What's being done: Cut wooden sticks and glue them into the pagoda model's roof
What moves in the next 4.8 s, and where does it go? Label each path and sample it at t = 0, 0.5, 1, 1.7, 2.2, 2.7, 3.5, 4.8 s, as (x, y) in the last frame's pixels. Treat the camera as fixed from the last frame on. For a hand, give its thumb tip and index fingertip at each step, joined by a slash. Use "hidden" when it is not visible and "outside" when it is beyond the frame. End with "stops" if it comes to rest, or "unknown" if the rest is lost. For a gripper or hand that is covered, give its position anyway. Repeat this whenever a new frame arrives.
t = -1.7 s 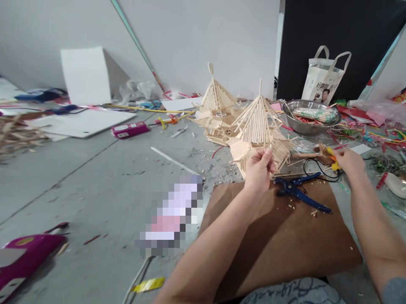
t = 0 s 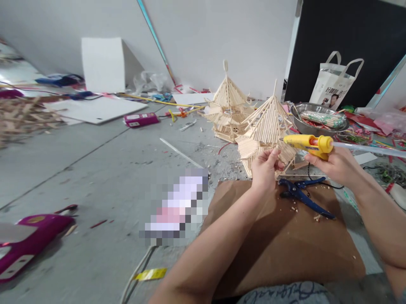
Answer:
yellow hot glue gun: (312, 144) (309, 143) (310, 143) (311, 145) (347, 144) (336, 164) (340, 164) (340, 164)
right hand: (305, 157)/(307, 156) (303, 156)/(307, 158) (304, 155)/(307, 157) (304, 158)/(309, 162) (340, 148)/(338, 153) (338, 159)/(348, 168) (279, 141)/(280, 143) (277, 140)/(279, 146)

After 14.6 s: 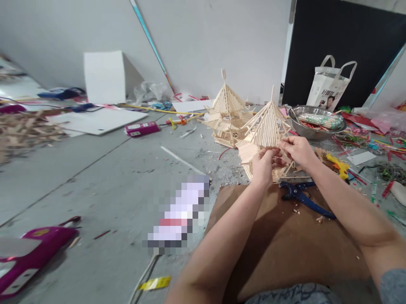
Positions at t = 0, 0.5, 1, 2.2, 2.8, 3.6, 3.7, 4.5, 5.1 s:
right hand: (277, 142)/(280, 149) (279, 140)/(286, 151) (282, 140)/(287, 153) (278, 142)/(280, 150) (282, 139)/(287, 154) (281, 143)/(283, 151) (280, 143)/(281, 150) (281, 141)/(285, 151) (294, 147)/(297, 155)

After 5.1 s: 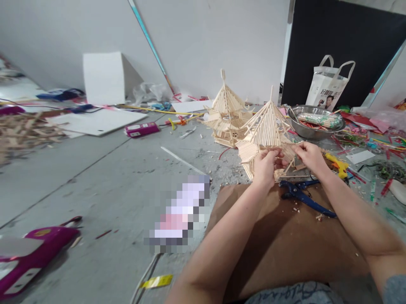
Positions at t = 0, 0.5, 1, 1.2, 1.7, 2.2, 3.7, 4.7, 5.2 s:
left hand: (279, 152)/(279, 151) (282, 154)/(279, 167) (301, 166)/(295, 176) (299, 170)/(294, 175) (244, 146)/(245, 141) (250, 147)/(251, 143) (310, 210)/(304, 207) stops
right hand: (293, 146)/(297, 154) (311, 155)/(312, 163) (318, 156)/(323, 167) (311, 159)/(318, 171) (300, 163)/(303, 165) (283, 168)/(287, 158) (314, 164)/(312, 164) (334, 168)/(334, 170) unknown

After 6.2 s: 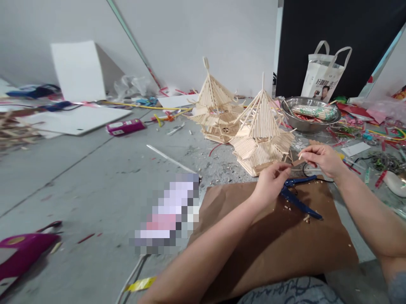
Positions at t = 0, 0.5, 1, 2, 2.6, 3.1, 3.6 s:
long thin wooden stick: (299, 160) (278, 137) (267, 143) (268, 145) (268, 145) (267, 145) (268, 142)
left hand: (290, 170)/(291, 169) (266, 145)/(265, 155) (248, 143)/(248, 148) (248, 140)/(252, 143) stops
right hand: (301, 155)/(298, 158) (276, 145)/(274, 145) (283, 150)/(282, 154) (284, 153)/(283, 156) (284, 152)/(282, 155) (284, 153)/(283, 156) (294, 154)/(293, 156)

